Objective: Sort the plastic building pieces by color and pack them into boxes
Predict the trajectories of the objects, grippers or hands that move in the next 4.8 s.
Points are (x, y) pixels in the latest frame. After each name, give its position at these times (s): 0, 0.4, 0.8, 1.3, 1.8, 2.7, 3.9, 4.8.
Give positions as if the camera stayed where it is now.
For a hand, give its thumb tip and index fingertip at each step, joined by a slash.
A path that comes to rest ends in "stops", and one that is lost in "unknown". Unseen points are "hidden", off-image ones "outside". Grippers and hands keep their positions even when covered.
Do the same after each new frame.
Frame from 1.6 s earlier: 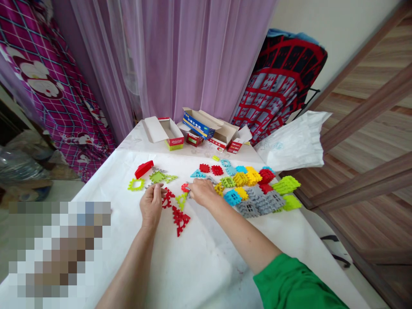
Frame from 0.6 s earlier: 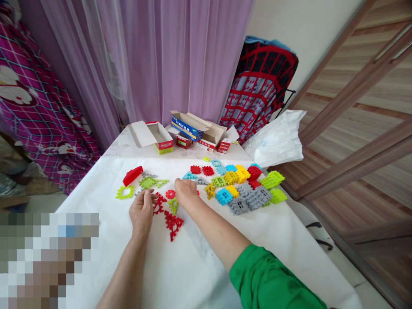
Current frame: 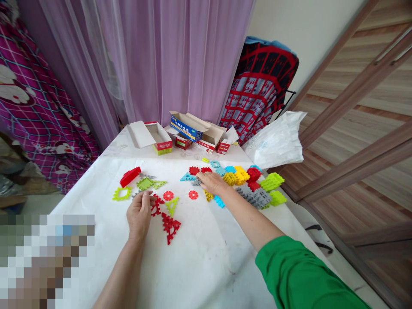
gray triangle piece: (147, 177) (147, 177) (147, 177) (160, 175) (179, 193) (184, 192) (197, 181) (199, 182)
left hand: (148, 192)/(152, 193) (146, 192)/(150, 193) (134, 191)/(140, 193) (136, 190)/(142, 192) (138, 191)/(144, 193) (138, 191)/(144, 192) (138, 190)/(143, 192) (151, 192)/(146, 186)
right hand: (202, 184)/(196, 179) (196, 177)/(195, 176) (155, 175)/(152, 173) (167, 175)/(167, 174) (184, 196)/(185, 200) (197, 190)/(193, 188) (202, 181)/(201, 182) (193, 210)/(188, 211)

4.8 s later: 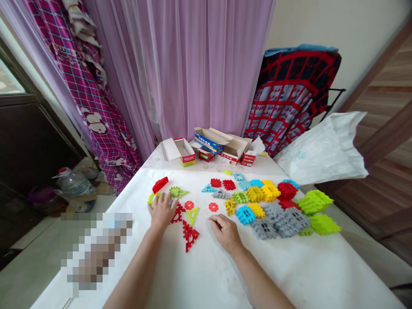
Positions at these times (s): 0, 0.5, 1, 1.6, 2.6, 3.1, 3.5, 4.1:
lime green square frame piece: (153, 198) (188, 196) (197, 199) (197, 199) (197, 199) (197, 199) (198, 198) (194, 202)
lime green solid square piece: (175, 191) (196, 196) (210, 197) stops
lime green triangle piece: (183, 193) (193, 190) (196, 191) (196, 191) (191, 188) stops
red triangle piece: (179, 209) (189, 224) stops
red triangle piece: (176, 217) (182, 228) stops
left hand: (176, 199)/(172, 193) (186, 204)/(186, 198) (184, 204)/(186, 200) (186, 195)/(187, 191) (192, 190)/(188, 187) (192, 192)/(190, 191) (192, 195)/(189, 193) (167, 203)/(169, 200)

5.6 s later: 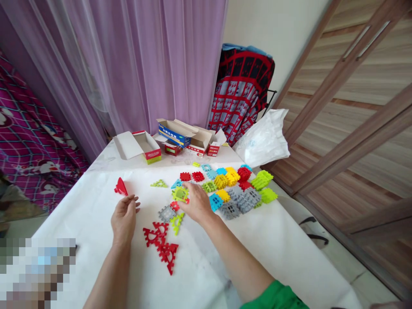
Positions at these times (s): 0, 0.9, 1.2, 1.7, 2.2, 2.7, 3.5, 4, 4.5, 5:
lime green square frame piece: (181, 194) (216, 186) (252, 178) (269, 172) (266, 176) stops
lime green solid square piece: (179, 193) (179, 193) (179, 193) (179, 193) (179, 193) (179, 193) (176, 201) (173, 205) (173, 203) (273, 181)
right hand: (181, 201)/(182, 186) (215, 193)/(221, 177) (241, 177)/(254, 164) (266, 175)/(276, 164) (268, 170)/(273, 160) (189, 200)/(185, 201) (184, 201)/(181, 204) (180, 211)/(170, 202) (177, 209)/(169, 199) (272, 189)/(264, 173)

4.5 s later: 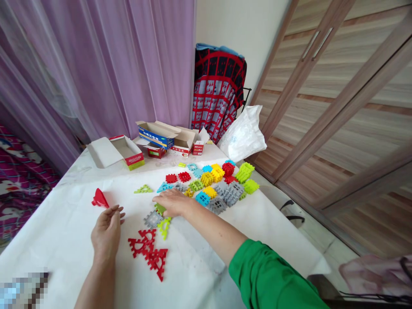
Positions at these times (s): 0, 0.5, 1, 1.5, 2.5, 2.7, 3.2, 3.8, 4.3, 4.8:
lime green solid square piece: (160, 208) (252, 173) (242, 182) (249, 182) hidden hidden hidden hidden hidden hidden
lime green triangle piece: (164, 227) (164, 227) (164, 227) (164, 227) (169, 215) (169, 219) (172, 215) stops
gray square window piece: (153, 220) (153, 220) (153, 220) (153, 220) (153, 220) (153, 220) (153, 200) (146, 198) (168, 216) (169, 217)
red triangle piece: (158, 261) (158, 261) (158, 261) (158, 261) (158, 222) (159, 219) stops
red triangle piece: (147, 237) (147, 237) (147, 237) (147, 237) (146, 215) stops
red triangle piece: (136, 246) (136, 246) (136, 246) (136, 246) (133, 234) (144, 230) stops
left hand: (119, 211)/(118, 206) (121, 210)/(119, 206) (122, 211)/(120, 206) (123, 211)/(121, 206) (127, 218)/(128, 212) (141, 228)/(138, 217) (155, 206)/(153, 199) (145, 196)/(145, 201) (166, 206)/(165, 213) (169, 211)/(168, 211)
right hand: (164, 214)/(155, 205) (252, 181)/(244, 167) (248, 195)/(235, 181) (251, 185)/(242, 177) (164, 217)/(162, 204) (177, 215)/(171, 215) (175, 216)/(170, 217) (175, 217)/(169, 214) (169, 226)/(168, 203) (171, 228)/(170, 207)

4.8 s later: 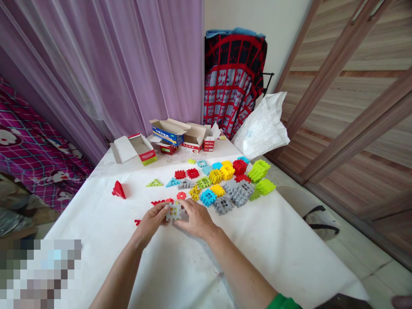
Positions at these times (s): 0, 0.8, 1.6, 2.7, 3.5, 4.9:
gray square window piece: (173, 212) (246, 185) stops
red triangle piece: (165, 212) (165, 212) (165, 212) (165, 212) hidden (167, 194)
red triangle piece: (138, 222) (138, 222) (138, 222) (151, 217) hidden (136, 231)
left hand: (172, 206)/(173, 205) (148, 209)/(147, 204) (143, 210)/(143, 204) (156, 214)/(157, 212) (165, 200)/(165, 202) (140, 206)/(145, 203)
right hand: (175, 222)/(175, 202) (242, 190)/(254, 186) (170, 220)/(172, 222) (185, 214)/(182, 210) (184, 214)/(182, 213) (171, 196)/(171, 194)

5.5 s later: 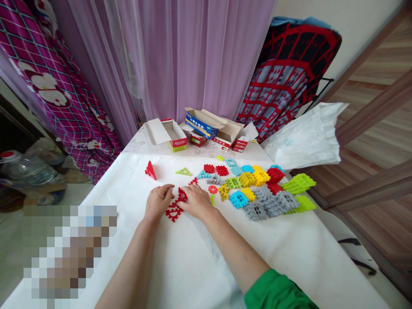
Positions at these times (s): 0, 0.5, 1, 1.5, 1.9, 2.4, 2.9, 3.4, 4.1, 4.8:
red triangle piece: (194, 182) (193, 185) (194, 184) (191, 187) (191, 182) (192, 185) (190, 187) (199, 187) stops
red triangle piece: (182, 196) (180, 203) (180, 203) (180, 203) (180, 203) (180, 203) (180, 203) (180, 203) (178, 204) (197, 181)
right hand: (179, 203)/(181, 192) (197, 184)/(197, 181) (197, 189)/(198, 183) (199, 190)/(188, 183) (189, 188)/(193, 179) (201, 183)/(193, 180) (194, 190)/(191, 190) (204, 188)/(202, 186) (183, 207)/(182, 202) (205, 185)/(201, 185)

